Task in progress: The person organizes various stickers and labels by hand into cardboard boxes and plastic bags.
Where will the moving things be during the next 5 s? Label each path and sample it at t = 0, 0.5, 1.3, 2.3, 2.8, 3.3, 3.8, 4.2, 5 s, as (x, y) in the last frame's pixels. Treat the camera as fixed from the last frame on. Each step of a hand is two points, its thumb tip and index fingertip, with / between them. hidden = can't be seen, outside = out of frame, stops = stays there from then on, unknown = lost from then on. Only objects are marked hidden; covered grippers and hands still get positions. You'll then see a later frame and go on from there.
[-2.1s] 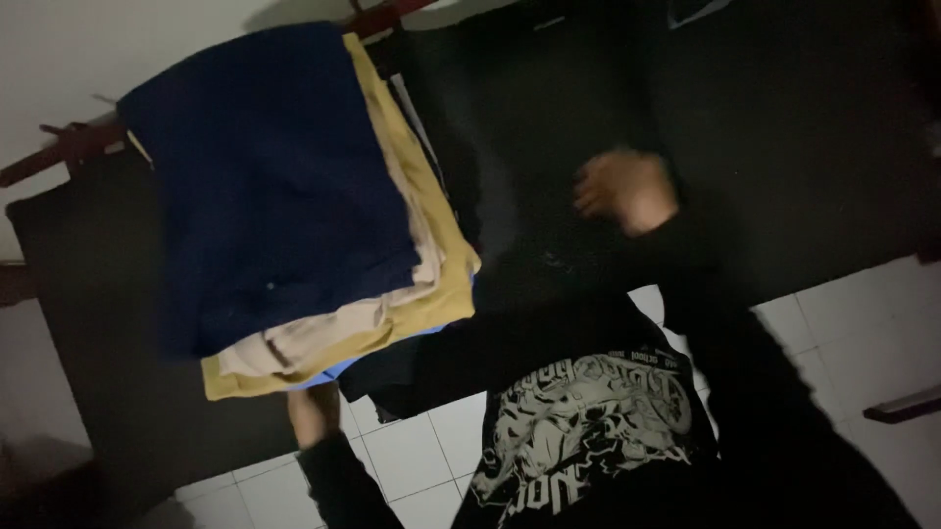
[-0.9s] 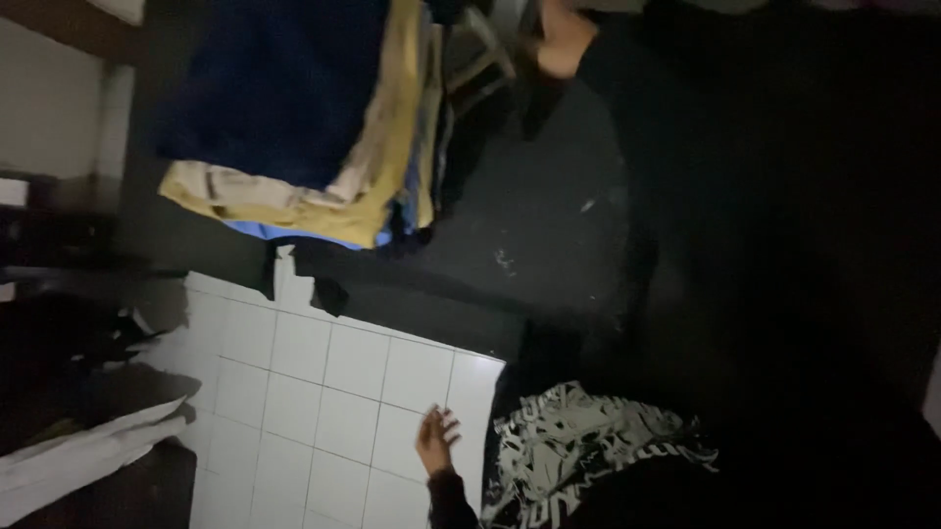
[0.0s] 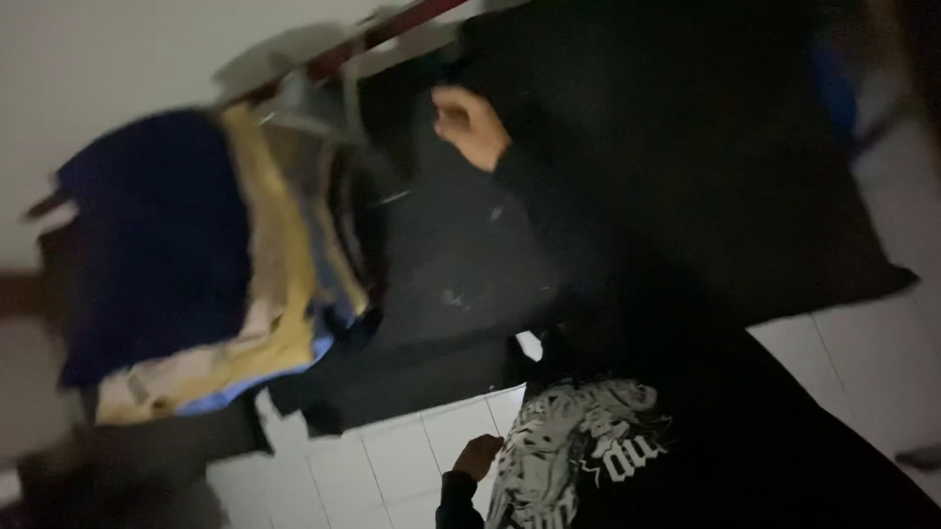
brown cardboard box: hidden hidden outside (664, 137) (673, 137) (683, 131) (665, 122) (640, 80) (466, 45)
left hand: (500, 436)/(501, 432) (646, 334)/(649, 323) outside (654, 208)/(668, 171) (680, 198)/(603, 160) (672, 191)/(603, 161) (674, 201)/(612, 166) (622, 194)/(597, 187) (483, 170)/(460, 145)
right hand: (437, 120)/(433, 90) outside outside (711, 202)/(715, 160) (705, 190)/(693, 155) (737, 83)/(740, 75) (641, 25)/outside outside outside

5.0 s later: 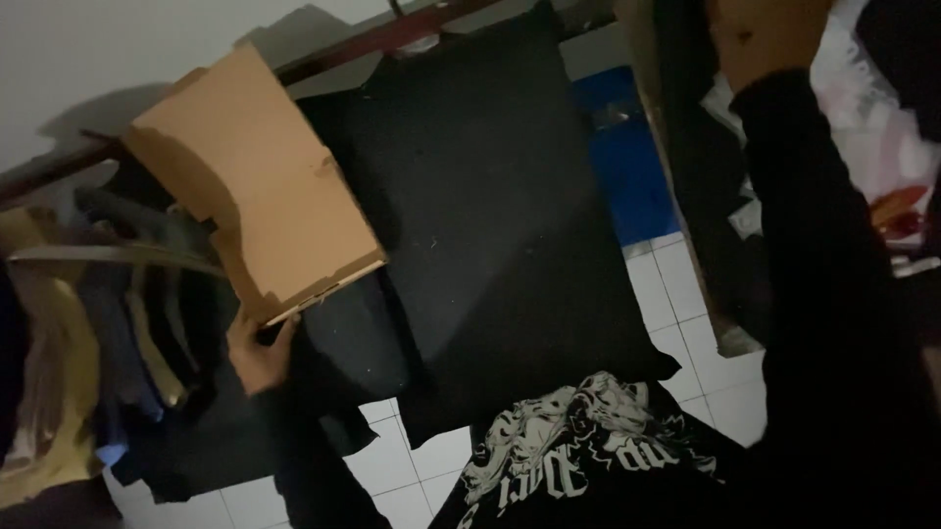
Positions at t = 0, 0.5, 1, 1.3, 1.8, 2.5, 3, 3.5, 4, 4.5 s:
brown cardboard box: (765, 22) (765, 22) (762, 18) (736, 11) outside (496, 193) (452, 253) (428, 255) (355, 206) (376, 176)
left hand: (295, 318)/(267, 302) (294, 336)/(233, 340) (411, 367)/(396, 356) (421, 348)/(407, 334) (438, 354)/(428, 341) (467, 336)/(423, 306) (462, 317)/(410, 284) (461, 298)/(391, 280) (435, 285)/(376, 270) (437, 279)/(407, 268)
right hand: (727, 26)/(749, 1) (721, 39)/(739, 20) (687, 34)/(702, 20) (670, 37)/(683, 25) (673, 14)/outside (460, 272)/(458, 239) (494, 290)/(494, 244) (481, 289)/(468, 268) (423, 115)/(412, 78) (446, 82)/(445, 34)

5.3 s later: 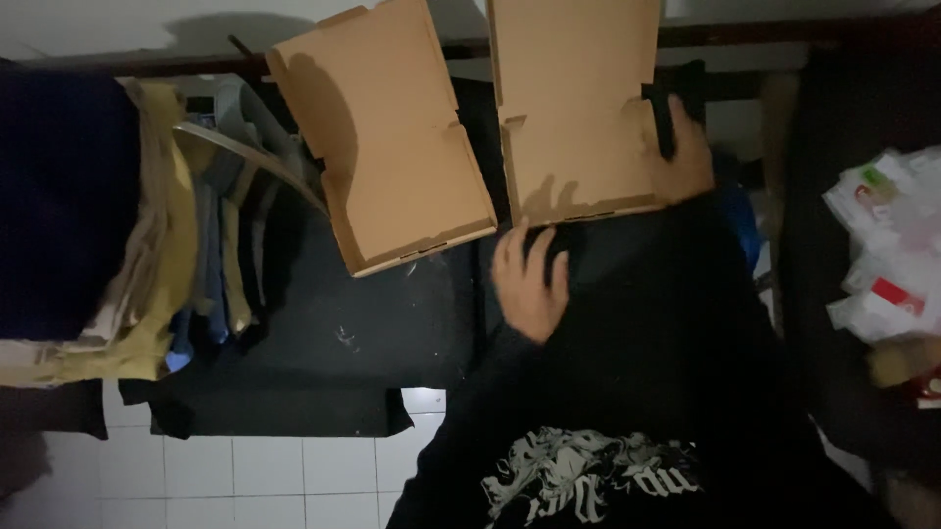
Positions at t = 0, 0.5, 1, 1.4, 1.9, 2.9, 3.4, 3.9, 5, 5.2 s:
brown cardboard box: (394, 150) (437, 141) (570, 230) stops
brown cardboard box: (576, 110) (614, 153) (686, 195) stops
red and white flag sticker: (895, 303) (895, 303) (895, 303) (895, 303) (798, 387) (599, 233) (822, 343) stops
red and white flag sticker: hidden hidden hidden hidden hidden hidden hidden (847, 409) (579, 213) (591, 211)
red and white flag sticker: hidden hidden hidden hidden hidden hidden hidden (873, 396) (775, 392) (778, 393)
left hand: (561, 248)/(539, 220) (508, 249)/(499, 230) (561, 374)/(557, 344) (562, 371)/(549, 346) (667, 408)/(663, 383) (547, 217)/(529, 195) (662, 277)/(663, 269) (731, 363)/(738, 364) (549, 206)/(519, 200) (560, 202)/(535, 199)
right hand: (650, 134)/(650, 101) (645, 202)/(649, 170) (666, 337)/(669, 318) (886, 368)/(911, 343) (795, 376)/(793, 373) (918, 348)/outside (936, 355)/outside (815, 378)/(812, 367) (733, 384)/(735, 354) (734, 386)/(741, 353)

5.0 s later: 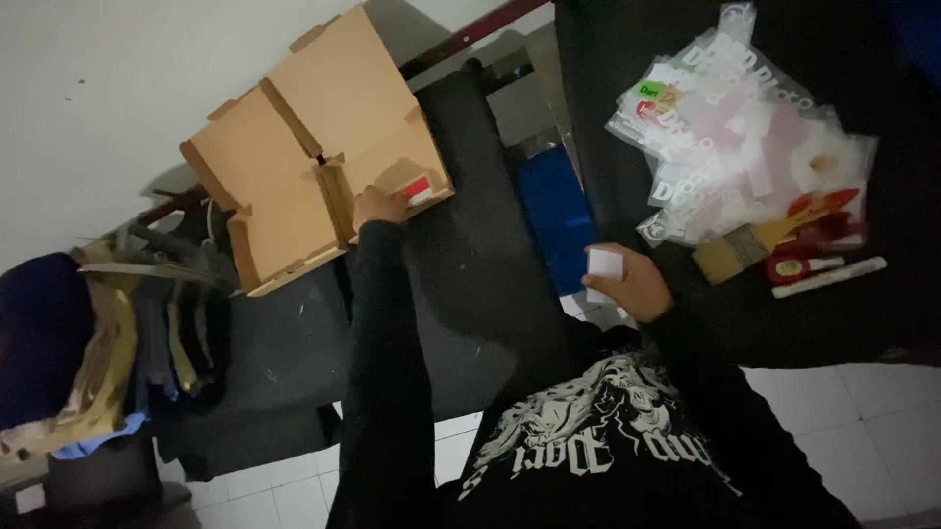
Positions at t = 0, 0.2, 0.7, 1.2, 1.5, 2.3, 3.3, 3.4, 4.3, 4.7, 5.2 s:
red and white flag sticker: (604, 270) (604, 270) (571, 269) (526, 243) (391, 184) (419, 187) (426, 190) stops
bunch of red and white flag stickers: hidden hidden hidden hidden hidden hidden (780, 142) (783, 132) (532, 302) (509, 309) (499, 302)
left hand: (400, 194)/(380, 200) (410, 188)/(395, 195) (474, 213)/(485, 215) (514, 247)/(516, 242) (390, 191)/(391, 189) (419, 198)/(406, 173) (517, 257)/(515, 251) (516, 264)/(515, 258) (531, 286)/(549, 269) (488, 291)/(505, 275) (471, 294)/(486, 279)
right hand: (586, 281)/(587, 254) (586, 282)/(589, 251) (575, 268)/(575, 257) (577, 264)/(567, 239) (597, 267)/(590, 251) (596, 279)/(588, 267) (757, 164)/(773, 115) (763, 154)/(781, 106) (553, 316)/(532, 295) (536, 315)/(516, 276) (507, 294)/(507, 273)

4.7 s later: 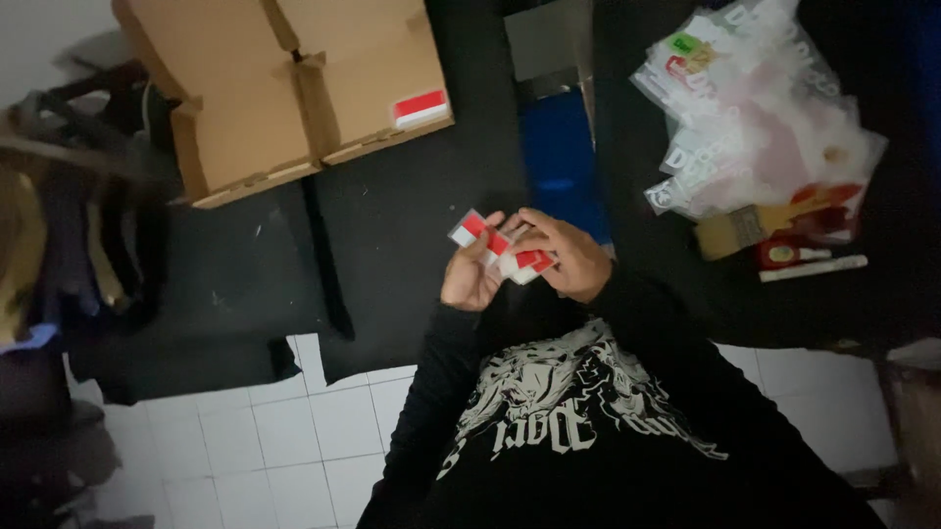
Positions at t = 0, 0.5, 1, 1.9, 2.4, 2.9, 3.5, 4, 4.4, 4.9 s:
bunch of red and white flag stickers: (503, 250) (490, 243) (466, 240) (485, 248) (493, 238) (486, 240) (487, 248) (487, 251) (477, 243) (477, 263)
left hand: (481, 230)/(500, 215) (459, 232)/(475, 219) (435, 233)/(472, 207) (474, 236)/(475, 232) (466, 236)/(478, 215) (445, 231)/(449, 225) (453, 236)/(474, 227) (479, 242)/(481, 235) (447, 236)/(457, 223) (462, 245)/(481, 229)
right hand: (533, 259)/(522, 214) (504, 234)/(506, 212) (478, 265)/(471, 245) (515, 247)/(511, 241) (509, 247)/(502, 247) (531, 223)/(532, 205) (537, 223)/(528, 221) (522, 252)/(505, 255) (540, 242)/(521, 240) (509, 261)/(488, 259)

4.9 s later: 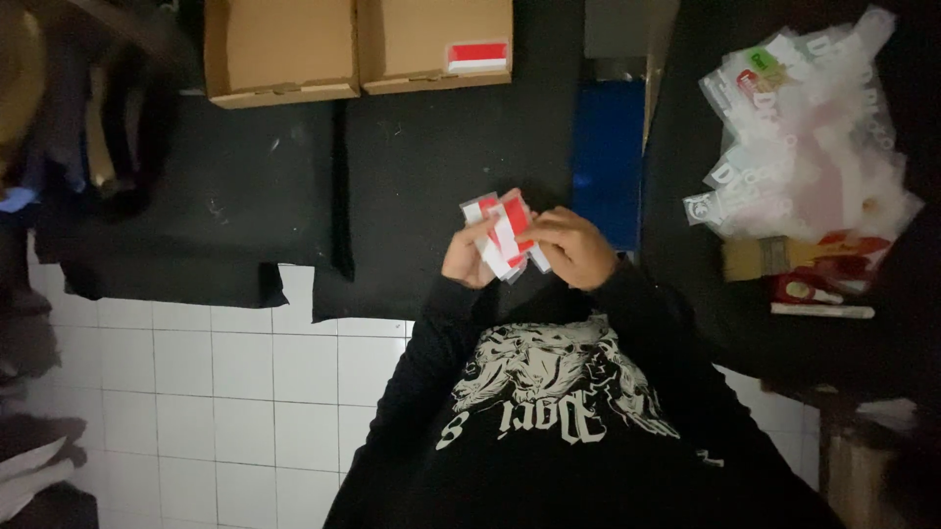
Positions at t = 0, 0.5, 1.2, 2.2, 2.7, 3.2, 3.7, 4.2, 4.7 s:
bunch of red and white flag stickers: (503, 237) (505, 242) (547, 281) (522, 227) (537, 237) (540, 245) (523, 232) (419, 125) (403, 105)
clear sticker with white logo: hidden hidden hidden hidden hidden hidden (808, 159) (457, 88) (396, 15)
left hand: (490, 215)/(512, 203) (475, 206)/(514, 200) (550, 281)/(556, 244) (494, 203)/(521, 181) (536, 227)/(548, 189) (541, 229)/(560, 201) (532, 215)/(543, 185) (444, 115)/(431, 93) (426, 97)/(418, 76)
right hand: (540, 242)/(519, 235) (529, 244)/(527, 248) (847, 191)/(875, 162) (540, 219)/(539, 185) (714, 189)/(725, 170) (835, 165)/(850, 164) (823, 145)/(806, 156) (466, 92)/(469, 92) (407, 6)/outside

